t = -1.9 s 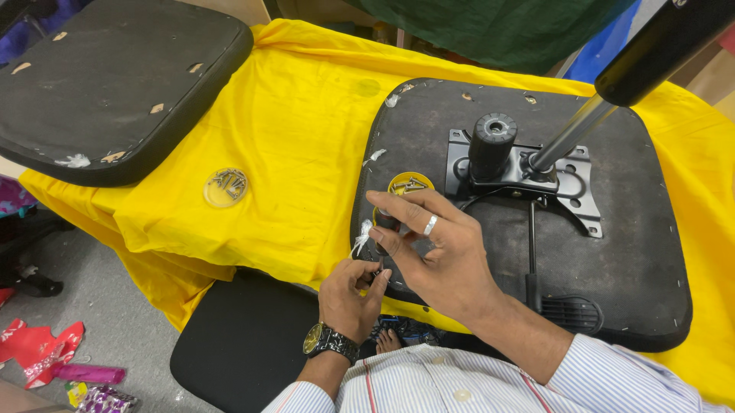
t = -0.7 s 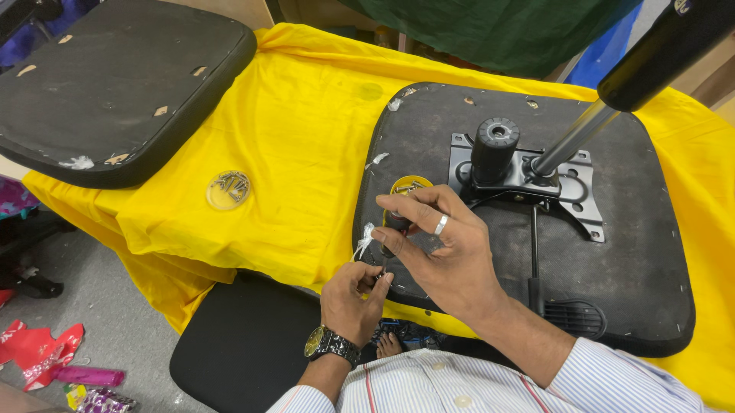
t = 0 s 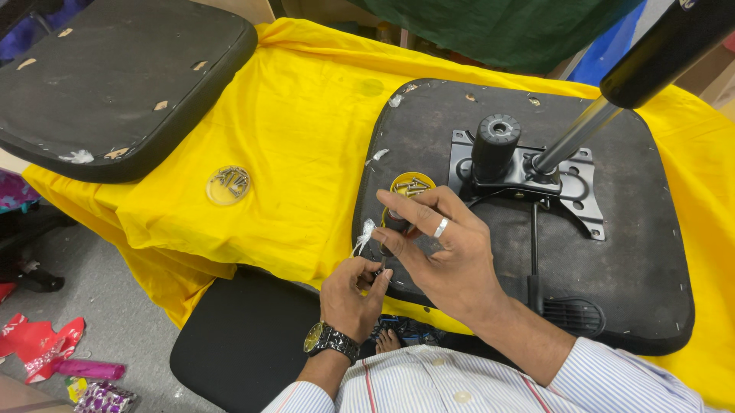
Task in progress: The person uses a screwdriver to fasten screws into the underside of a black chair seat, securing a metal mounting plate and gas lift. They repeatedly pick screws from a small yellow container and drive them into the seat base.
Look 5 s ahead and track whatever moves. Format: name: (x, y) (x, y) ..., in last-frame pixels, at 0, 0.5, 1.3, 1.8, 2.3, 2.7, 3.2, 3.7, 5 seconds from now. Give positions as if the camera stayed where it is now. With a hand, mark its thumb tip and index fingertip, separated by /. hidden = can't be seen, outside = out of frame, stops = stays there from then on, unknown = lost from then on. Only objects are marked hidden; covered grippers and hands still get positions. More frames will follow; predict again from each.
black and yellow screwdriver: (392, 227) (389, 235) (391, 229) (393, 228) (390, 228) (388, 228) (389, 225) (386, 221) (374, 228)
right hand: (380, 240)/(379, 195) (372, 251)/(374, 208) (385, 238)/(380, 194) (385, 238)/(381, 196) (381, 241)/(377, 199) (377, 243)/(374, 198) (376, 238)/(375, 193) (375, 234)/(372, 190) (364, 240)/(360, 201)

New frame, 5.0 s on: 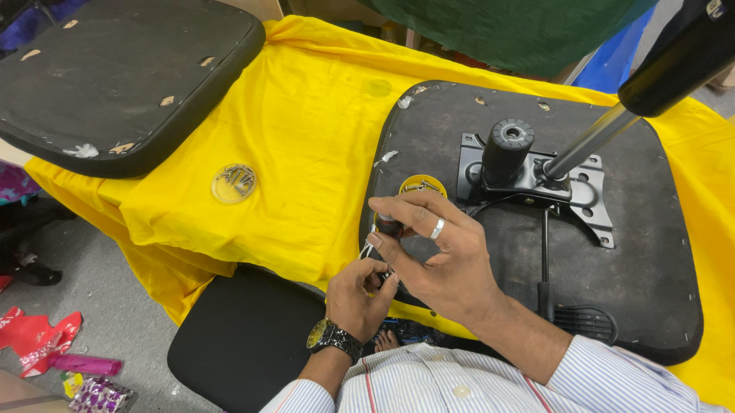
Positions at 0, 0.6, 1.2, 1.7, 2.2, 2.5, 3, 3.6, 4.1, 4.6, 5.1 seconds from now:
right hand: (375, 242)/(374, 202) (382, 240)/(383, 202) (385, 241)/(384, 202) (385, 243)/(384, 203) (384, 244)/(386, 202) (388, 244)/(390, 204) (391, 236)/(389, 196) (385, 244)/(385, 200) (386, 243)/(386, 201) (389, 241)/(392, 198) (386, 242)/(386, 202)

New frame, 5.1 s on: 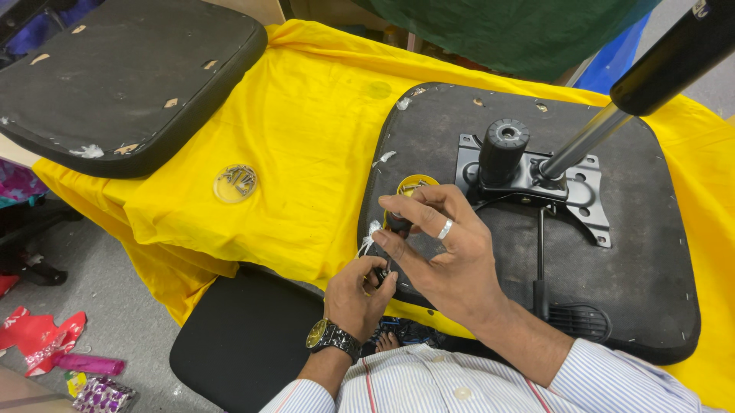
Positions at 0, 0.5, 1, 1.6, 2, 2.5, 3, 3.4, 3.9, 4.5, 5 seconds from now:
black and yellow screwdriver: (395, 228) (401, 228) (403, 229) (403, 227) (402, 226) (398, 223) (396, 218) (392, 213) (386, 206) (387, 209) (406, 222)
right hand: (384, 240)/(384, 200) (388, 239)/(390, 199) (390, 238)/(392, 199) (404, 235)/(398, 194) (393, 234)/(393, 191) (387, 232)/(390, 187) (386, 225)/(385, 182) (378, 223)/(378, 179) (374, 213)/(370, 169) (381, 211)/(373, 170) (393, 237)/(403, 187)

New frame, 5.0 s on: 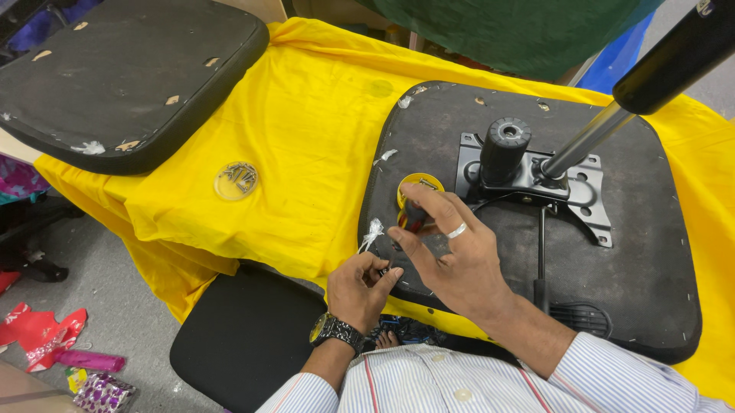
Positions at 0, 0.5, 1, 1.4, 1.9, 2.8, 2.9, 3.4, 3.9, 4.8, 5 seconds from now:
black and yellow screwdriver: (409, 220) (380, 263) (398, 217) (402, 216) (407, 215) (405, 213) (404, 211) (405, 214) (402, 213) (393, 214) (395, 213)
right hand: (396, 235)/(406, 185) (372, 276)/(371, 235) (390, 226)/(387, 178) (399, 221)/(398, 177) (395, 224)/(399, 177) (402, 216)/(402, 166) (393, 221)/(394, 173) (388, 226)/(390, 181) (389, 225)/(393, 174) (386, 224)/(385, 172) (392, 220)/(385, 174)

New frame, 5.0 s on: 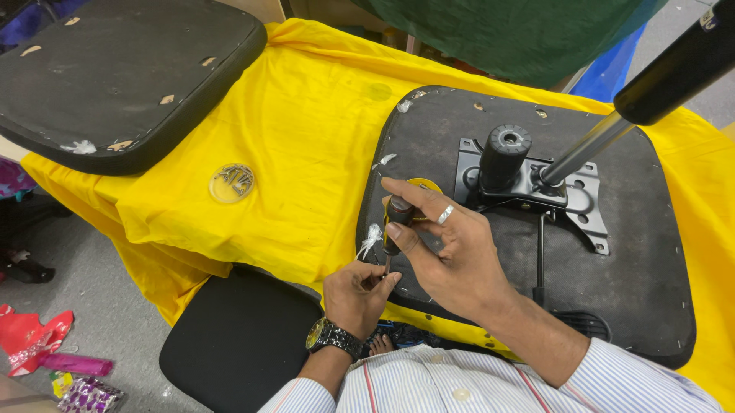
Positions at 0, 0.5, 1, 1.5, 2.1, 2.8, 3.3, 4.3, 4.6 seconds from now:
black and yellow screwdriver: (396, 223) (392, 227) (398, 224) (393, 224) (393, 221) (398, 220) (397, 225) (403, 244) (398, 239)
right hand: (392, 229)/(387, 182) (384, 242)/(379, 189) (387, 236)/(388, 182) (385, 237)/(380, 189) (384, 231)/(380, 185) (397, 230)/(390, 184) (392, 235)/(391, 188) (389, 259)/(392, 212) (397, 248)/(383, 197)

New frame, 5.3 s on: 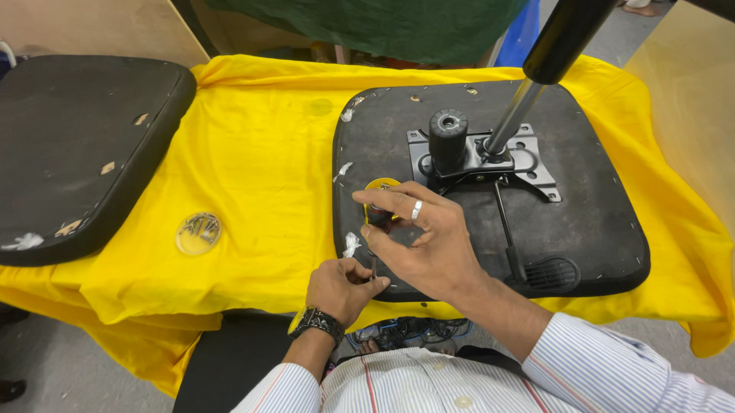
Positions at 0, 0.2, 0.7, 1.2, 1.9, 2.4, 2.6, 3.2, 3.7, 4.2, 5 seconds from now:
black and yellow screwdriver: (378, 226) (374, 213) (362, 204) (353, 210) (358, 215) (369, 219) (367, 223) (371, 226) (369, 222) (373, 226) (373, 227)
left hand: (387, 283)/(369, 283) (388, 283)/(371, 281) (379, 282)/(372, 274) (378, 286)/(372, 276) (380, 285)/(378, 272) (378, 284)/(373, 268) stops
right hand: (365, 231)/(357, 196) (354, 224)/(355, 187) (353, 213)/(357, 169) (345, 222)/(348, 181) (349, 228)/(351, 181) (365, 225)/(376, 177) (359, 229)/(369, 186) (365, 231)/(377, 188) (364, 229)/(372, 183) (374, 228)/(382, 180) (371, 226)/(381, 184)

